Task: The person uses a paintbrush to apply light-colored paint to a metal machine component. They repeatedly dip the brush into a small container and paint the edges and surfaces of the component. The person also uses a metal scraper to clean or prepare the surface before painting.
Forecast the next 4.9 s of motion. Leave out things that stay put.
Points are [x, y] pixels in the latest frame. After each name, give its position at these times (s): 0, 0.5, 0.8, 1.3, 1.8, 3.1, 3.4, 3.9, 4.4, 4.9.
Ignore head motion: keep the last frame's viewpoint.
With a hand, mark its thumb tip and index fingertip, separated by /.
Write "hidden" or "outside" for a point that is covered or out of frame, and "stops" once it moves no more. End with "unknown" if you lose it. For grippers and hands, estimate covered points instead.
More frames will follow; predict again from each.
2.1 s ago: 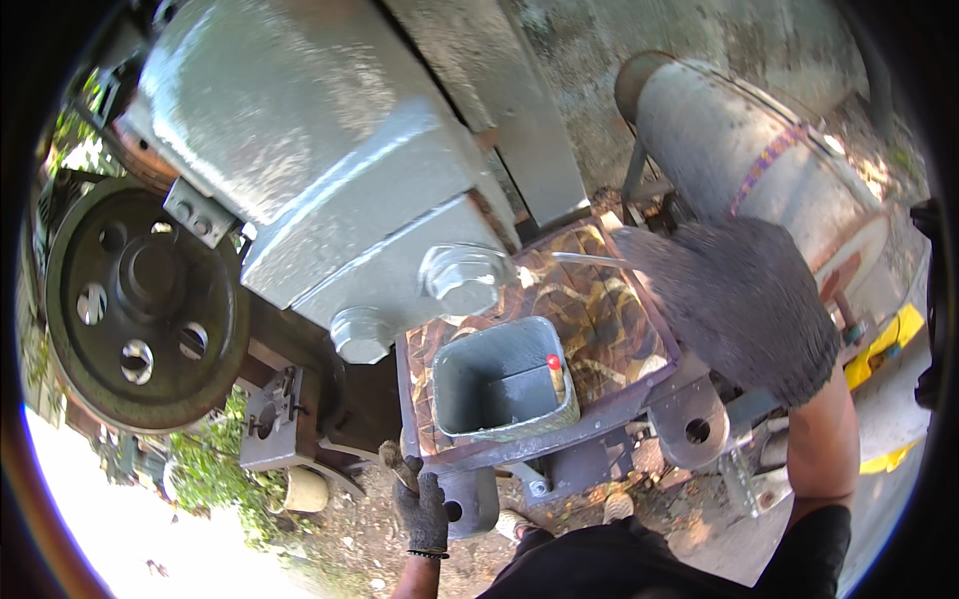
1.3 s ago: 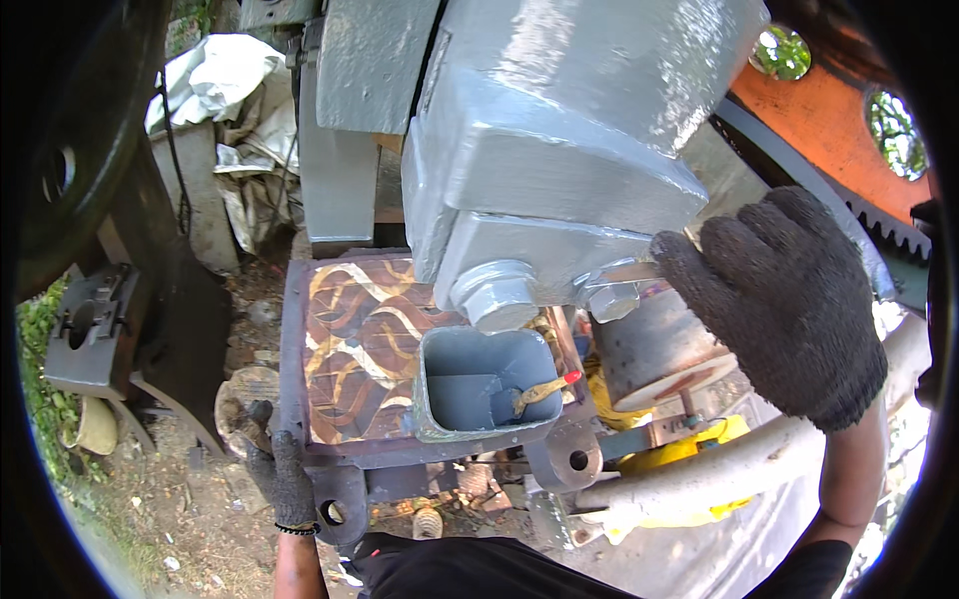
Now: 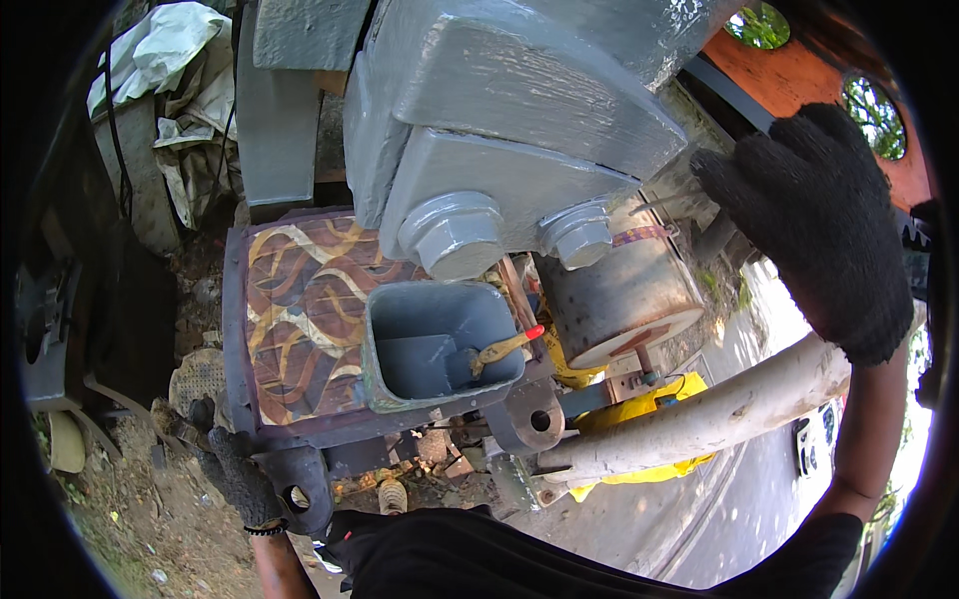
flat metal scraper: [689, 195] [644, 399] [595, 446] [568, 438] [555, 421] [593, 431] [625, 439] [596, 436] [540, 368] [523, 320]
worn round brush with brown bristles: [186, 431] [188, 425] [158, 372] [178, 448] [193, 493] [212, 470] [228, 455] [199, 466] [166, 404] [167, 402]
left hand: [212, 429]/[200, 411] [219, 427]/[207, 407] [189, 378]/[175, 349] [221, 451]/[191, 417] [234, 490]/[204, 459] [251, 469]/[221, 437] [273, 459]/[248, 427] [231, 467]/[213, 434] [199, 422]/[189, 391] [198, 415]/[194, 391]
right hand: [763, 210]/[708, 157] [641, 413]/[641, 391] [583, 450]/[582, 426] [566, 445]/[560, 427] [557, 434]/[550, 409] [581, 428]/[574, 424] [622, 441]/[618, 419] [609, 452]/[585, 430] [505, 398]/[505, 357] [501, 371]/[484, 322]

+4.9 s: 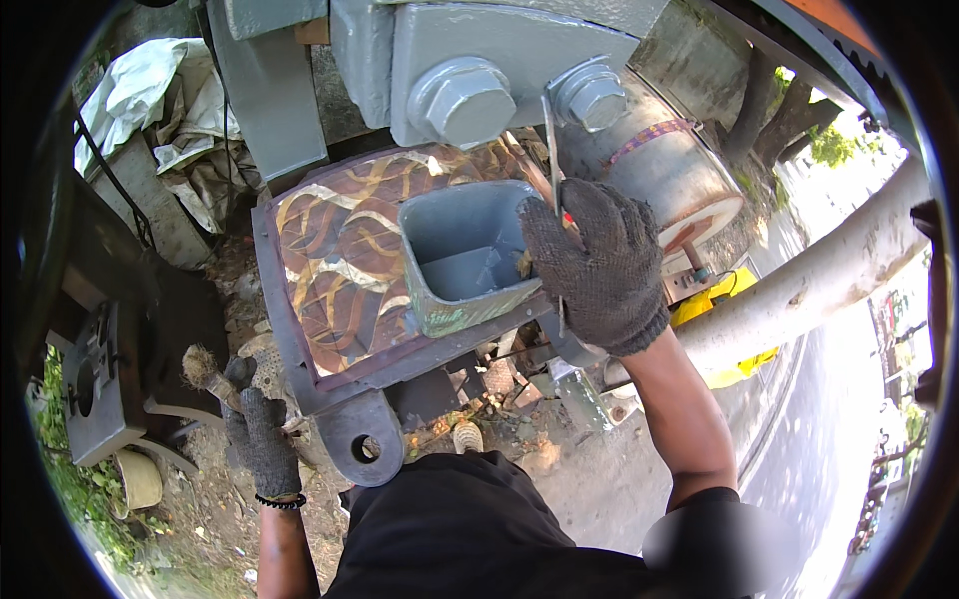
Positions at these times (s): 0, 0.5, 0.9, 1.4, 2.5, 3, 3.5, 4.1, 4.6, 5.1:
flat metal scraper: [556, 202] [543, 199] [551, 218] [573, 314] [545, 254] [454, 297] [529, 310] [537, 348] [554, 378] [569, 318]
worn round brush with brown bristles: [222, 386] [213, 379] [216, 373] [230, 374] [245, 418] [226, 422] [260, 387] [415, 285] [395, 287] [380, 288]
left hand: [255, 389]/[248, 369] [245, 383]/[235, 364] [258, 398]/[247, 371] [255, 380]/[267, 394] [288, 420]/[259, 388] [265, 427]/[247, 400] [299, 397]/[277, 362] [473, 326]/[422, 254] [458, 318]/[404, 270] [448, 318]/[400, 273]
right hand: [546, 262]/[517, 209] [531, 249]/[510, 201] [542, 264]/[528, 218] [542, 351]/[548, 313] [505, 288]/[548, 196] [430, 308]/[459, 190] [521, 328]/[523, 297] [547, 382]/[522, 335] [570, 404]/[544, 374] [584, 341]/[573, 311]

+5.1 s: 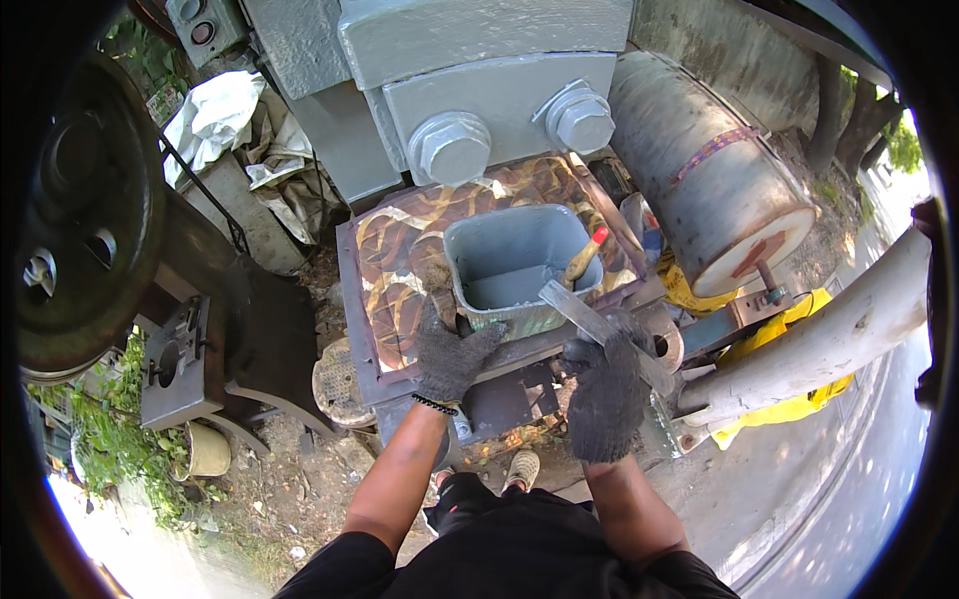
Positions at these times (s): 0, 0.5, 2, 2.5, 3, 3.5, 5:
flat metal scraper: [607, 334] [616, 281] [582, 361] [615, 402] [601, 388] [526, 417] [588, 396]
worn round brush with brown bristles: [442, 299] [438, 290] [460, 296] [478, 290] [460, 301] [421, 334] [399, 314]
left hand: [501, 330]/[462, 287] [497, 320]/[460, 284] [511, 322]/[467, 283] [517, 323]/[464, 279] [491, 349]/[458, 296] [446, 375]/[436, 334] [424, 317]/[429, 313]
right hand: [617, 357]/[615, 328] [591, 282]/[597, 246] [584, 390]/[559, 362] [617, 412]/[605, 400] [608, 398]/[598, 382] [512, 441]/[540, 415] [599, 405]/[575, 397]

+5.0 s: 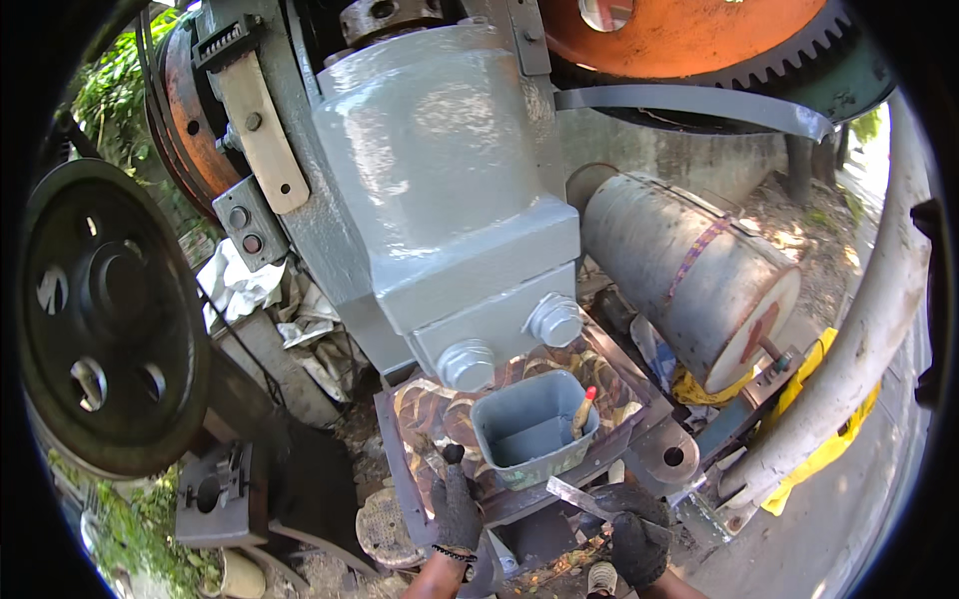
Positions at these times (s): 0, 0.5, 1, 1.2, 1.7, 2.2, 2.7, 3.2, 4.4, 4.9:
flat metal scraper: [604, 511] [676, 486] [676, 471] [681, 462] [690, 449] [680, 453] [692, 455] [672, 420] hidden hidden
worn round brush with brown bristles: [439, 466] [457, 464] [456, 463] [449, 460] [452, 446] [448, 480] [444, 510] [476, 529] hidden [449, 466]
small rectangular paint container: [535, 428] [535, 428] [535, 428] [535, 428] [535, 428] [535, 428] [535, 428] [535, 428] [535, 428] [559, 414]
paintbrush with red-tipped wooden handle: [580, 416] [580, 416] [580, 416] [580, 416] [580, 416] [580, 416] [580, 416] [580, 416] [574, 411] [608, 363]
left hand: [461, 467]/[465, 463] [482, 462]/[483, 457] [495, 478]/[489, 451] [495, 465]/[467, 446] [508, 479]/[468, 437] [509, 449]/[483, 440] [468, 509]/[465, 504] [507, 532]/[495, 520] [505, 474]/[443, 417] [562, 471]/[496, 391]
right hand: [613, 515]/[594, 513] [699, 478]/[668, 486] [687, 466]/[668, 460] [691, 461]/[677, 451] [698, 453]/[681, 452] [686, 459]/[671, 455] [699, 465]/[688, 451] [682, 431]/[674, 416] [581, 395]/[586, 373] [624, 325]/[621, 318]

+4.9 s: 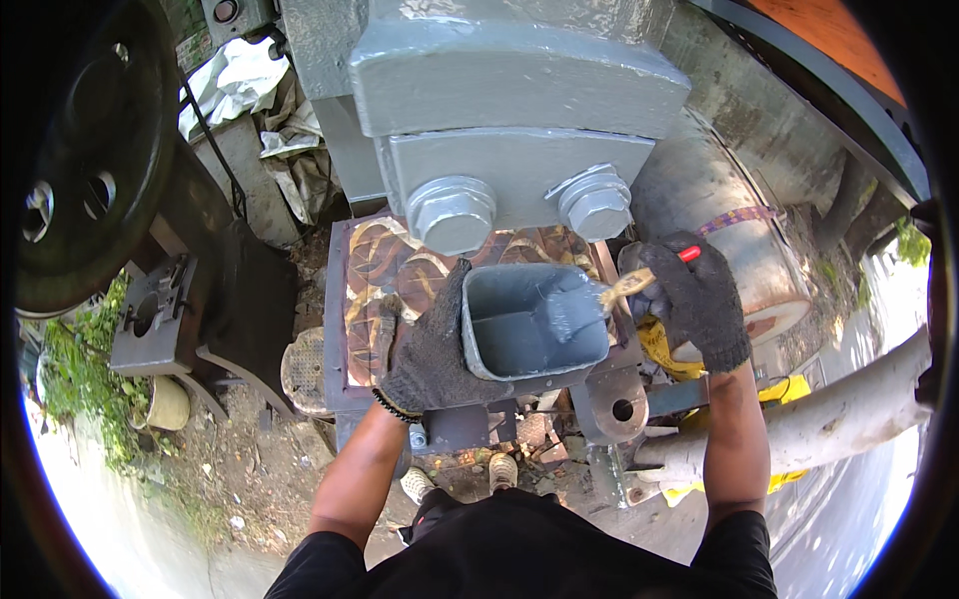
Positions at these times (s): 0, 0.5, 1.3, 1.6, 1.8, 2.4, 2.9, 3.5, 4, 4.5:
small rectangular paint container: [533, 323] [539, 319] [563, 321] [560, 320] [552, 319] [545, 323] [548, 327] [544, 326] [529, 325] [502, 324]
paintbrush with red-tipped wooden handle: [617, 292] [653, 281] [643, 333] [668, 329] [689, 335] [660, 341] [689, 316] [691, 336] [715, 303] [706, 233]
left hand: [510, 387]/[470, 267] [511, 378]/[467, 273] [534, 376]/[494, 258] [536, 380]/[492, 258] [529, 386]/[481, 271] [521, 385]/[468, 275] [524, 386]/[475, 278] [527, 377]/[492, 289] [517, 383]/[471, 291] [491, 388]/[456, 301]
right hand: [650, 258]/[648, 248] [680, 260]/[679, 254] [654, 335]/[629, 324] [675, 347]/[659, 322] [692, 351]/[678, 332] [674, 354]/[657, 339] [691, 332]/[674, 308] [692, 364]/[686, 350] [715, 310]/[705, 294] [701, 237]/[699, 226]

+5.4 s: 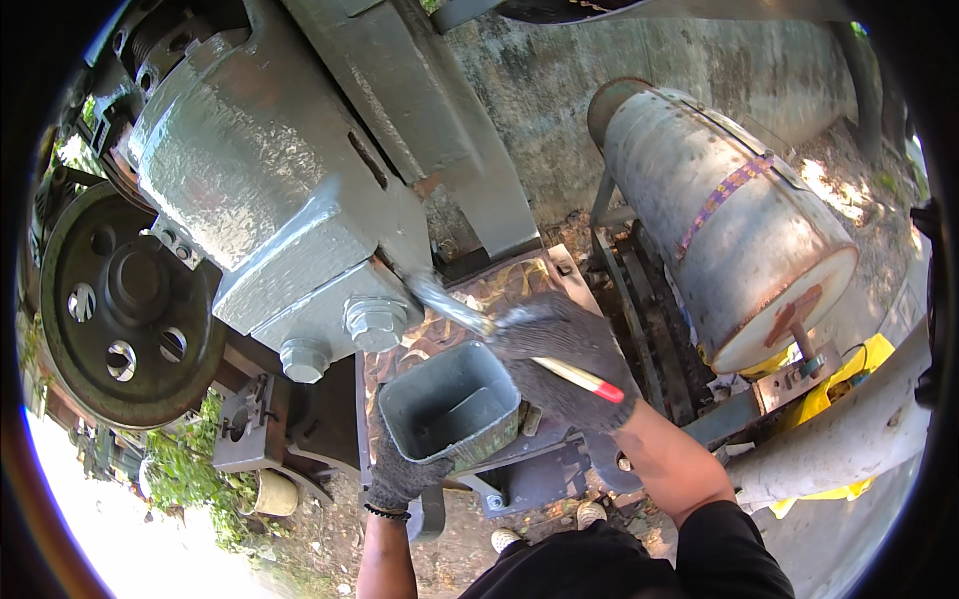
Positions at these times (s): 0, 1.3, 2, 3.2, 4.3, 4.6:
paintbrush with red-tipped wooden handle: [506, 338] [491, 332] [509, 287] [539, 349] [495, 339] [543, 339]
right hand: [540, 336]/[492, 325] [490, 353]/[460, 325] [531, 309]/[529, 281] [523, 367]/[506, 344] [526, 371]/[500, 340] [536, 359]/[530, 329]

